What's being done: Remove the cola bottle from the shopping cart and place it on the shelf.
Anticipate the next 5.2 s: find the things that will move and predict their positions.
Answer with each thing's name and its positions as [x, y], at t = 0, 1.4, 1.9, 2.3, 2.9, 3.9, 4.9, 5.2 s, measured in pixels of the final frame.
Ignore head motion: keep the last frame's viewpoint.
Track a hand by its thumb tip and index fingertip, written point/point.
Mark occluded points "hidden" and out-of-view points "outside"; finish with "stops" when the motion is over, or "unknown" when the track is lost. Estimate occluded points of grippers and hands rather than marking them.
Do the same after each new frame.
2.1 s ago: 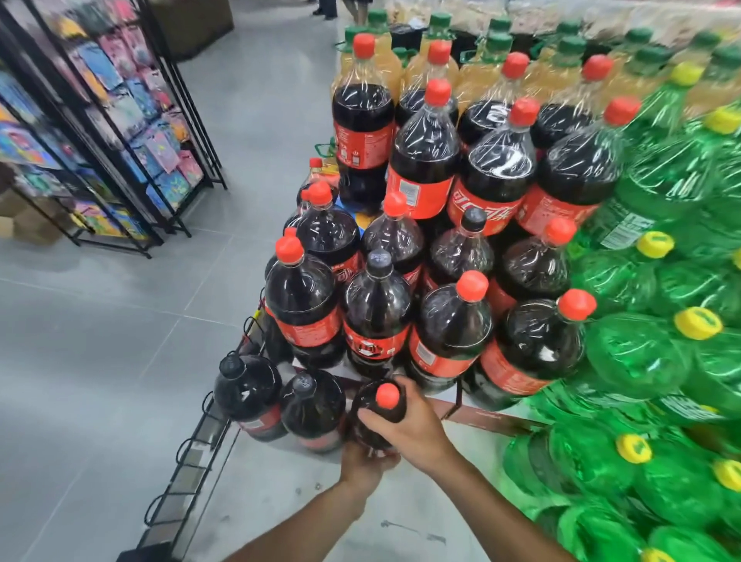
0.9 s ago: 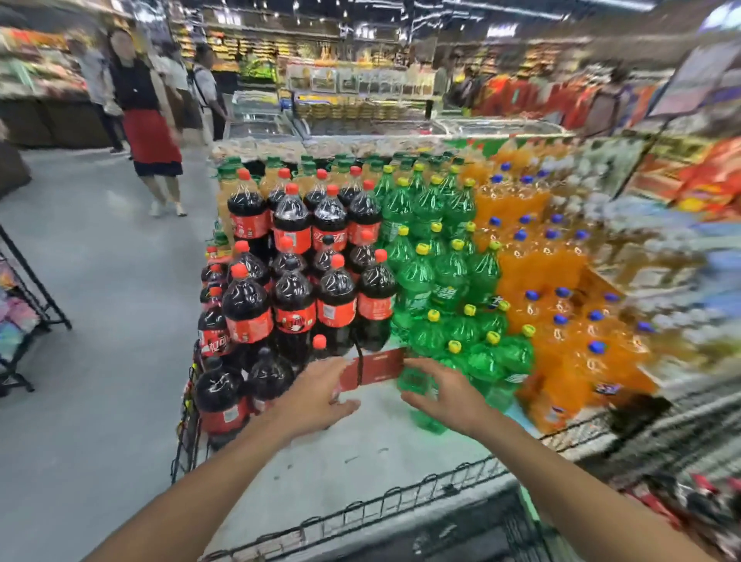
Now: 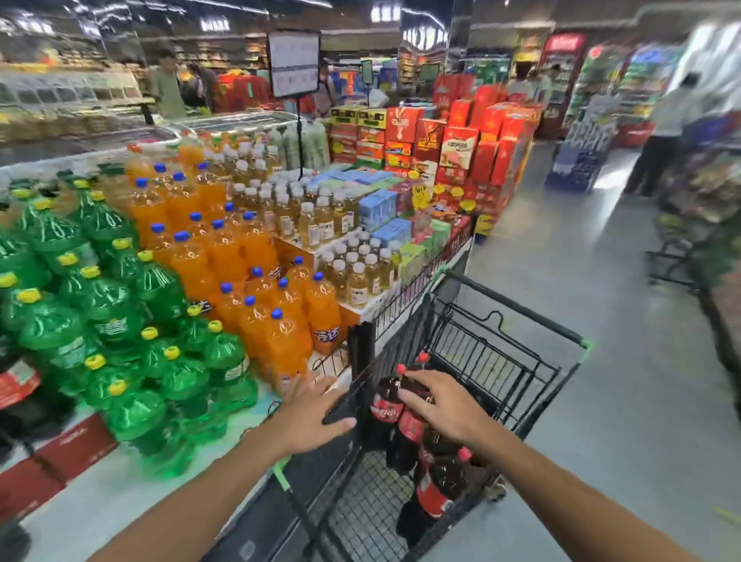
red-capped cola bottle: [434, 496] [430, 491] [411, 492] [413, 492] [402, 417] [227, 374] outside outside
left hand: [357, 417]/[349, 384] [418, 487]/[419, 465] [407, 504]/[404, 470] [416, 510]/[416, 474] [393, 432]/[394, 400] [234, 424]/[201, 360] outside outside
right hand: [400, 392]/[406, 373] [440, 458]/[452, 461] [405, 460]/[413, 444] [400, 459]/[415, 443] [382, 391]/[402, 374] [199, 387]/[212, 336] outside outside

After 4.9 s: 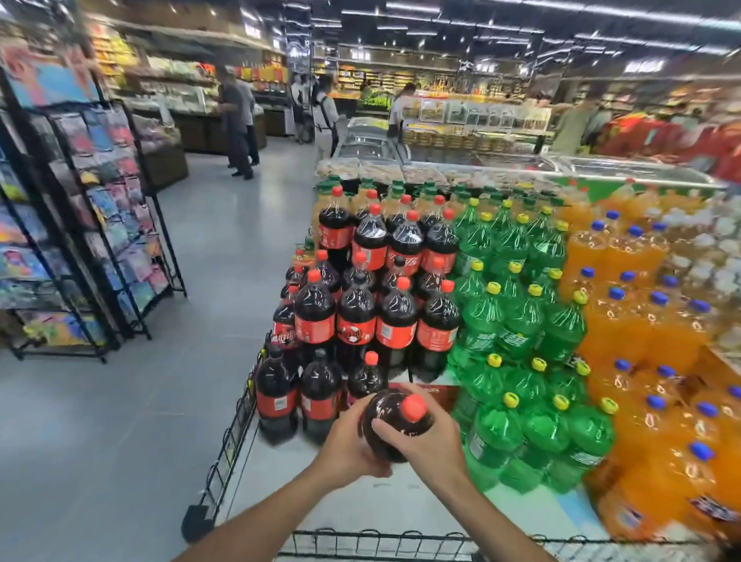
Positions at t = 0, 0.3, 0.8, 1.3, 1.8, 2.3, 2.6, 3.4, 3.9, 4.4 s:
red-capped cola bottle: [394, 423] [407, 411] [410, 415] [399, 408] [400, 410] [410, 400] stops
left hand: [390, 476]/[387, 401] [410, 449]/[401, 395] [417, 413]/[412, 416] [425, 419]/[405, 411] [423, 423]/[408, 413] [406, 418]/[402, 402] [398, 413]/[404, 384] outside outside outside
right hand: [374, 433]/[394, 390] [399, 410]/[412, 374] [406, 400]/[418, 376] [396, 385]/[410, 377] [401, 392]/[409, 377] [416, 404]/[429, 372] [415, 413]/[431, 389] outside outside outside

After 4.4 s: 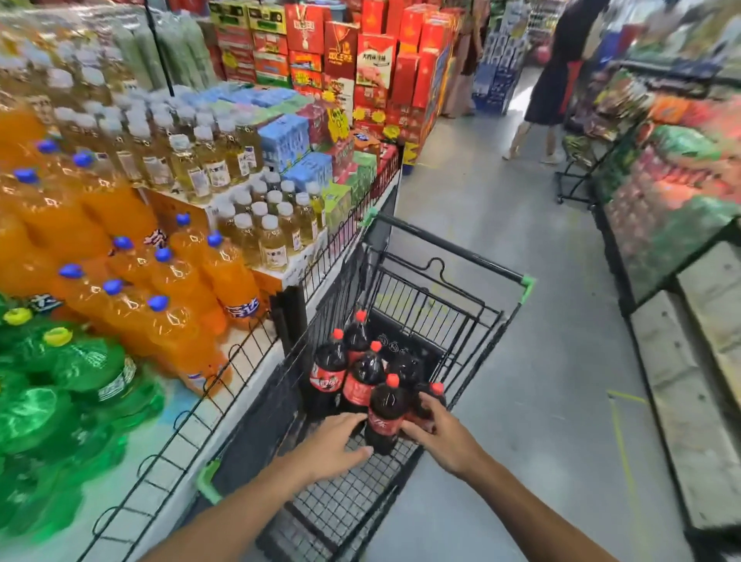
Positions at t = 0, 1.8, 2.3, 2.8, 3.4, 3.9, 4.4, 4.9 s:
red-capped cola bottle: [387, 414] [380, 397] [372, 379] [299, 365] [2, 525] hidden hidden outside
left hand: [375, 447]/[368, 408] [378, 414]/[386, 407] [377, 418]/[371, 379] [312, 407]/[300, 345] [94, 530]/[16, 445] unknown
right hand: [394, 422]/[411, 393] [373, 398]/[384, 386] [362, 377]/[377, 362] [291, 353]/[309, 327] [2, 487]/[30, 411] unknown

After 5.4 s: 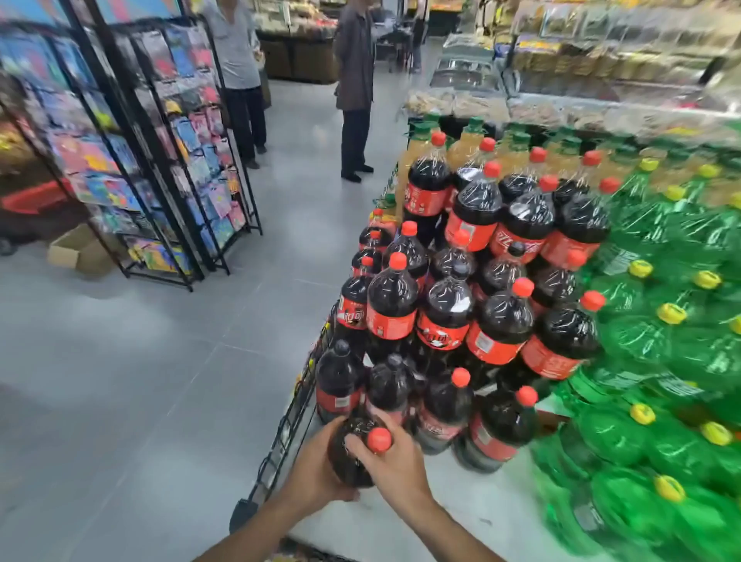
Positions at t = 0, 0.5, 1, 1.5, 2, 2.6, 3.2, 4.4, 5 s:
red-capped cola bottle: [358, 450] [320, 435] [324, 430] [326, 436] stops
left hand: [364, 500]/[358, 424] [329, 467]/[327, 429] [327, 474]/[322, 417] [335, 474]/[323, 443] outside outside outside outside outside
right hand: [344, 445]/[362, 414] [290, 430]/[327, 410] [305, 446]/[333, 415] [328, 474]/[368, 429] outside unknown

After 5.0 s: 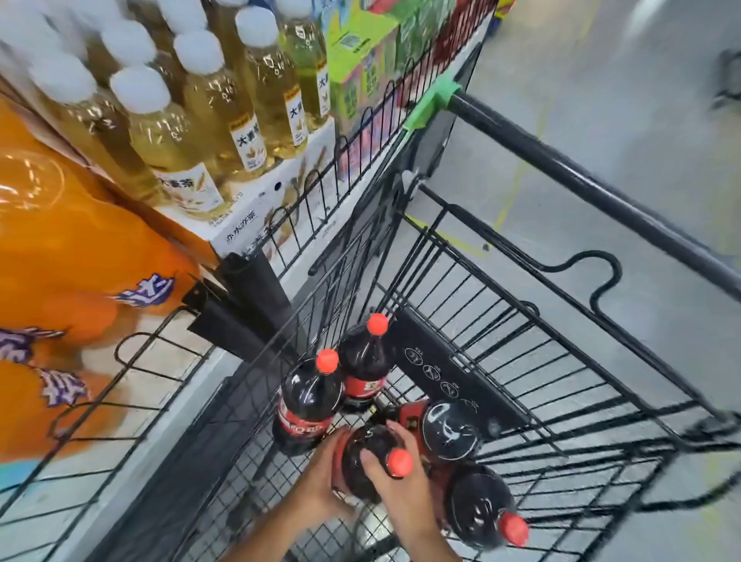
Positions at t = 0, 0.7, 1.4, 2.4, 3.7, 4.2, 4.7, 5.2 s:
red-capped cola bottle: [370, 462] [347, 492] hidden hidden hidden hidden hidden hidden
left hand: [363, 526]/[350, 435] [365, 519]/[360, 474] unknown
right hand: [357, 465]/[381, 430] [316, 535]/[361, 466] unknown

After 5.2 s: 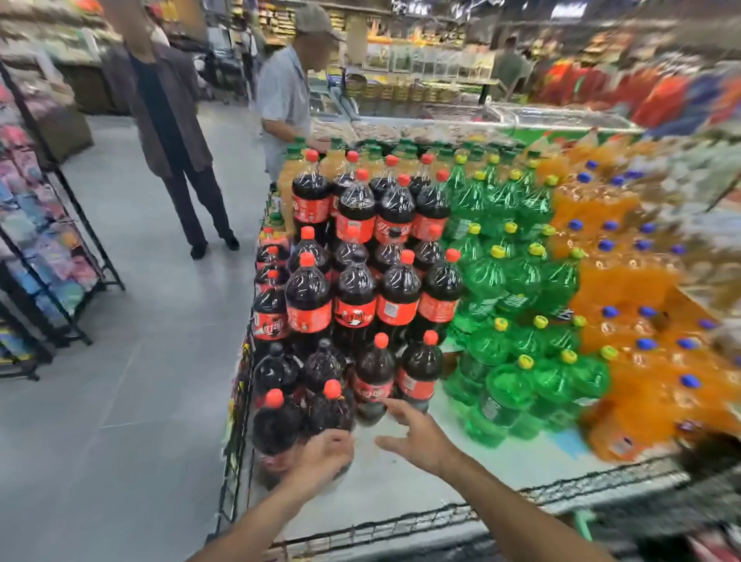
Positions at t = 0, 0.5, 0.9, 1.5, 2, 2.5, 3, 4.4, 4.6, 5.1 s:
red-capped cola bottle: [738, 561] [738, 561] [738, 561] [738, 561] [738, 561] outside [727, 558] outside outside outside
left hand: [343, 472]/[355, 463] [541, 466]/[524, 410] outside outside outside outside outside/[715, 551] outside outside outside
right hand: [373, 445]/[384, 405] [585, 481]/[593, 427] outside outside outside outside outside outside outside outside

